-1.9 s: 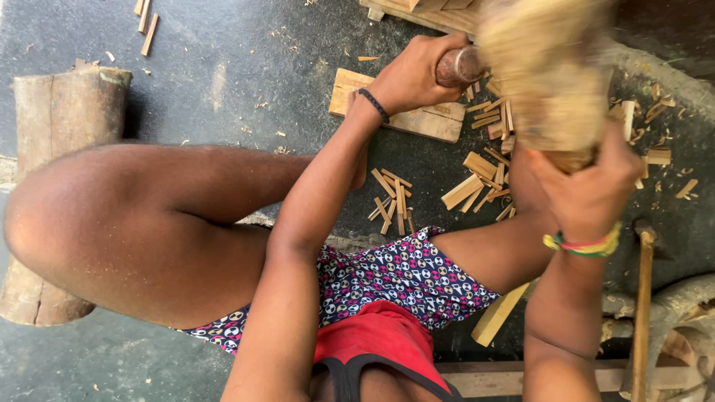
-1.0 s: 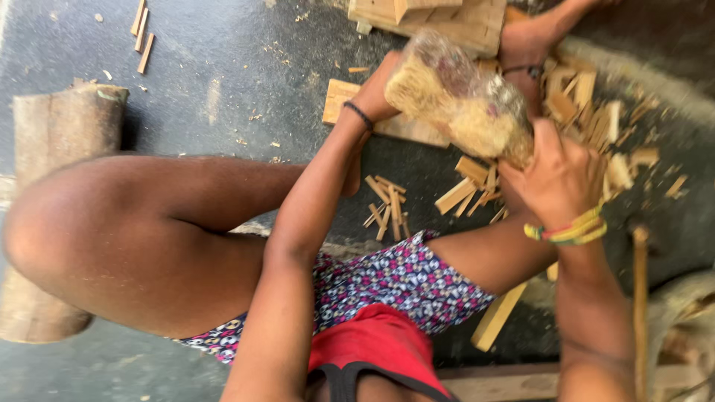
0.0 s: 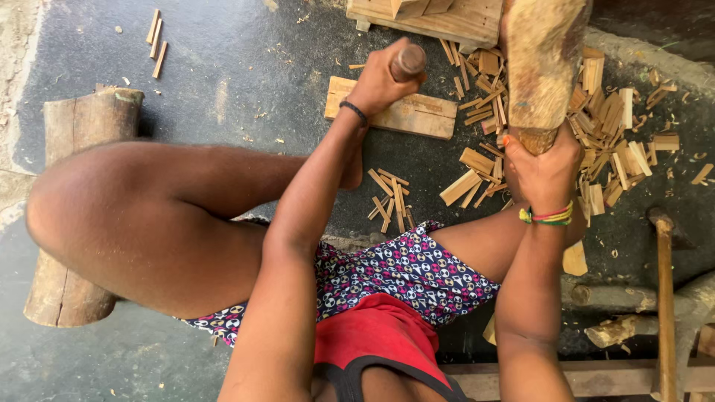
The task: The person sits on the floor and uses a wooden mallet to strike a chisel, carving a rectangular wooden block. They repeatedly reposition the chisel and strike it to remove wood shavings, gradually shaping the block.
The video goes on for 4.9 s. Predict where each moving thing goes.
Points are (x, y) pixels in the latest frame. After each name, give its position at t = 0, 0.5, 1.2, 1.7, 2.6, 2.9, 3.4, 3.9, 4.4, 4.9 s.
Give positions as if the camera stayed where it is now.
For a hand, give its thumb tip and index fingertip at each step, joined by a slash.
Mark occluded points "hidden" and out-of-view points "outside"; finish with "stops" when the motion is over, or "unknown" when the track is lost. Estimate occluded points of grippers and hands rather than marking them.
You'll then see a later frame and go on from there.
wooden mallet: (541, 80) (551, 74) (526, 63) (449, 96) (473, 96) (490, 101) (472, 104) stops
wooden-handled chisel: (402, 67) (391, 56) (377, 60) (382, 43) (371, 28) (323, 22) (313, 20) (310, 18) (314, 14) (320, 18)
thin wood stick: hidden hidden (408, 88) (408, 88) (408, 88) (408, 88) (408, 49) (421, 25) (389, 113) (389, 113)
thin wood stick: hidden hidden hidden hidden (381, 107) (381, 107) (381, 107) (381, 107) (380, 86) (384, 105)
left hand: (425, 82)/(417, 66) (414, 71)/(406, 54) (402, 69)/(393, 56) (414, 44)/(404, 44) (404, 26)/(390, 29) (347, 5)/(330, 5) (335, 1)/(318, 1) (333, 3)/(317, 3) outside/(329, 4) outside/(330, 5)
right hand: (512, 137)/(529, 120) (507, 119)/(518, 114) (492, 101)/(506, 85) (442, 142)/(454, 137) (469, 109)/(484, 102) (435, 96)/(448, 81) (407, 76)/(418, 66) (408, 64)/(417, 64) (376, 116)/(385, 100) (395, 187)/(411, 162)

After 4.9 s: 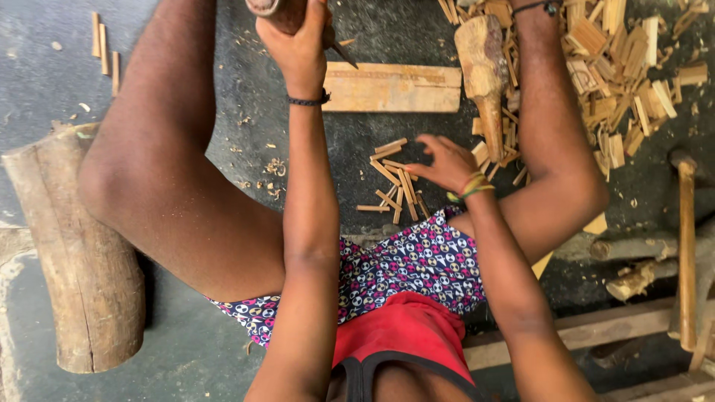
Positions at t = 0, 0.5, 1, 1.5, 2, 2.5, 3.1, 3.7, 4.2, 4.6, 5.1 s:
wooden-handled chisel: (299, 20) (311, 25) (296, 19) (306, 11) (300, 20) (295, 25) (281, 32) (282, 25) (276, 23) (267, 23) (304, 25)
flat wooden plank: (391, 88) (391, 88) (391, 88) (391, 88) (391, 88) (391, 88) (391, 88) (391, 88) (391, 88) (376, 65) (385, 68)
bunch of thin wood sticks: (394, 188) (393, 183) (376, 162) (372, 161) (373, 164) (359, 174) (345, 137) (367, 101) stops
left hand: outside/(308, 3) outside/(318, 11) outside/(298, 2) outside (324, 2)/(310, 7) (320, 2)/(305, 7) (300, 8)/(286, 18) (302, 1)/(292, 13) (298, 0)/(288, 12) (288, 4)/(267, 7) (326, 5)/(307, 4)
right hand: (407, 174)/(420, 144) (403, 204)/(415, 181) (415, 183)/(432, 169) (378, 168)/(385, 160) (375, 162)/(387, 119) (343, 171)/(353, 144) (329, 157)/(333, 126) (322, 199)/(314, 156) (354, 115)/(362, 75) (354, 76)/(368, 42) (441, 37)/(444, 32)

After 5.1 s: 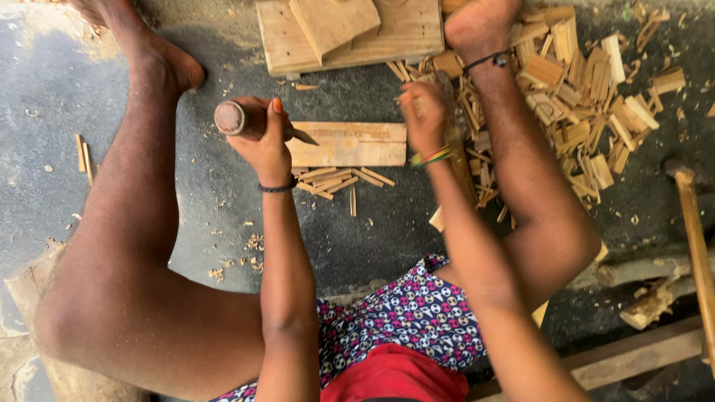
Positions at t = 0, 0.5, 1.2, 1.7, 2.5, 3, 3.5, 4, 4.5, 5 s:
wooden mallet: (452, 123) (449, 126) (387, 151) (390, 169) stops
wooden-handled chisel: (259, 123) (258, 129) (265, 116) (273, 120) (269, 118) (277, 111) (324, 112) (432, 189) (445, 194) (441, 217)
small rectangular wood block: hidden hidden hidden hidden hidden (446, 81) (461, 132) (451, 195) (473, 207) (481, 204)
left hand: (277, 102)/(259, 105) (278, 106)/(261, 110) (283, 92)/(270, 99) (295, 100)/(281, 106) (291, 100)/(275, 106) (301, 95)/(284, 99) (364, 114)/(348, 103) (452, 225)/(462, 165) (465, 219)/(468, 176) (450, 221)/(460, 198)
right hand: (403, 97)/(406, 91) (435, 150)/(469, 108) (384, 167)/(407, 132) (472, 125)/(486, 106) (434, 86)/(460, 66) (450, 92)/(459, 86) (477, 141)/(462, 137) (462, 186)/(445, 168) (491, 202)/(486, 182) (514, 199)/(512, 169)

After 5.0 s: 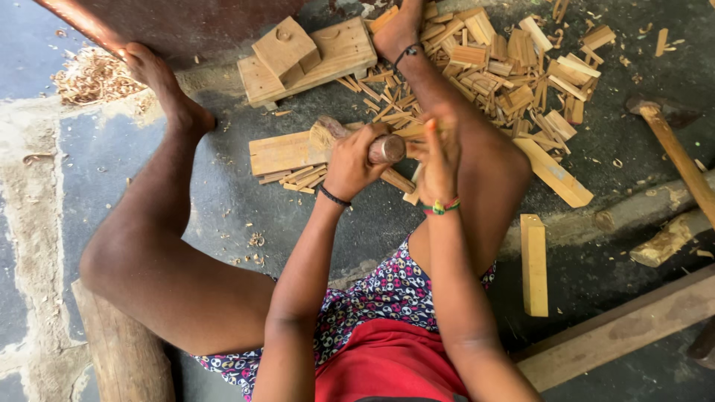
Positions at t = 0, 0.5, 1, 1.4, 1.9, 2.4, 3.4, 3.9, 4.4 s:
wooden mallet: (335, 136) (335, 136) (335, 136) (335, 136) (335, 136) (335, 136) (335, 136) (342, 151) (336, 145)
wooden-handled chisel: (380, 152) (376, 170) (292, 122) (145, 99) (224, 101) (252, 104) (289, 93) (304, 90) (305, 83)
small rectangular wood block: (411, 136) (406, 140) (347, 98) (288, 126) (294, 134) hidden hidden hidden hidden
left hand: (392, 157)/(385, 129) (388, 164)/(378, 146) (312, 117)/(286, 98) (160, 74)/(152, 78) (247, 81)/(214, 75) (274, 89)/(246, 80) (312, 88)/(287, 73) (328, 95)/(302, 67) (327, 91)/(309, 75)
right hand: (431, 121)/(434, 108) (411, 127)/(408, 108) (385, 101)/(390, 65) (313, 138)/(307, 105) (312, 150)/(305, 133) (317, 154)/(324, 149) (387, 122)/(394, 114) (380, 150)/(394, 149) (381, 180)/(397, 146)

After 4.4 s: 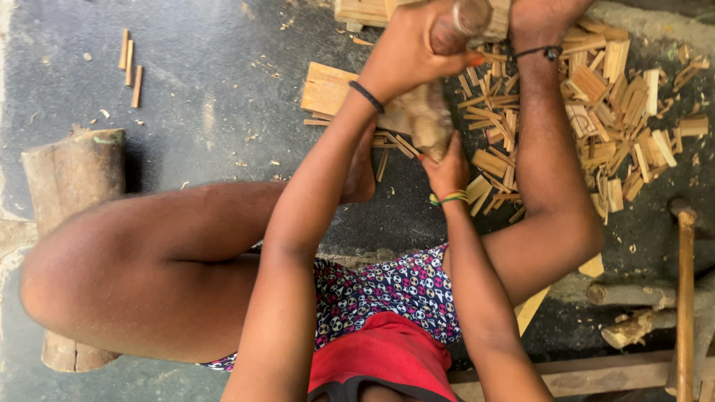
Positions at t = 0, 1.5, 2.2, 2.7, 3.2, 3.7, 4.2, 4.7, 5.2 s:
wooden mallet: (429, 121) hidden (674, 166) (637, 119) (675, 114) (645, 148) (632, 172) (603, 154) (555, 125)
wooden-handled chisel: (452, 31) (456, 29) (456, 33) (457, 43) (438, 56) (425, 5) (465, 46) (455, 33) (452, 21)
left hand: (476, 62)/(463, 22) (477, 54)/(469, 12) (475, 63)/(470, 25) (474, 71)/(469, 35) (462, 85)/(462, 50) (458, 30)/(450, 2) (479, 70)/(475, 30) (473, 58)/(468, 19) (467, 50)/outside

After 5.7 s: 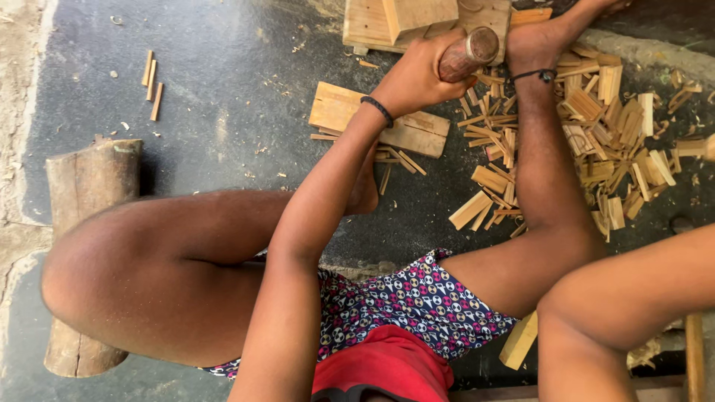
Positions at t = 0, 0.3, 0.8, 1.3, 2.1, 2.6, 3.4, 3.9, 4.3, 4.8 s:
wooden mallet: (695, 147) (504, 71) (677, 118) (596, 94) (590, 92) (607, 92) (603, 76) (650, 86) (639, 65) (585, 74)
wooden-handled chisel: (460, 60) (442, 73) (442, 86) (433, 98) (426, 77) (441, 79) (447, 67) (443, 66) (435, 69) (433, 79)
left hand: (475, 82)/(474, 47) (466, 88)/(463, 61) (456, 109)/(454, 80) (444, 119)/(441, 97) (452, 93)/(440, 70) (460, 98)/(455, 70) (461, 91)/(461, 58) (457, 93)/(459, 53) (449, 93)/(446, 62) (445, 102)/(441, 76)
right hand: (588, 121)/(676, 86) (534, 120)/(587, 62) (578, 125)/(631, 86) (531, 145)/(580, 107) (534, 142)/(607, 104) (542, 141)/(602, 110) (575, 121)/(601, 104) (561, 123)/(629, 69) (552, 116)/(615, 62) (509, 133)/(567, 58)

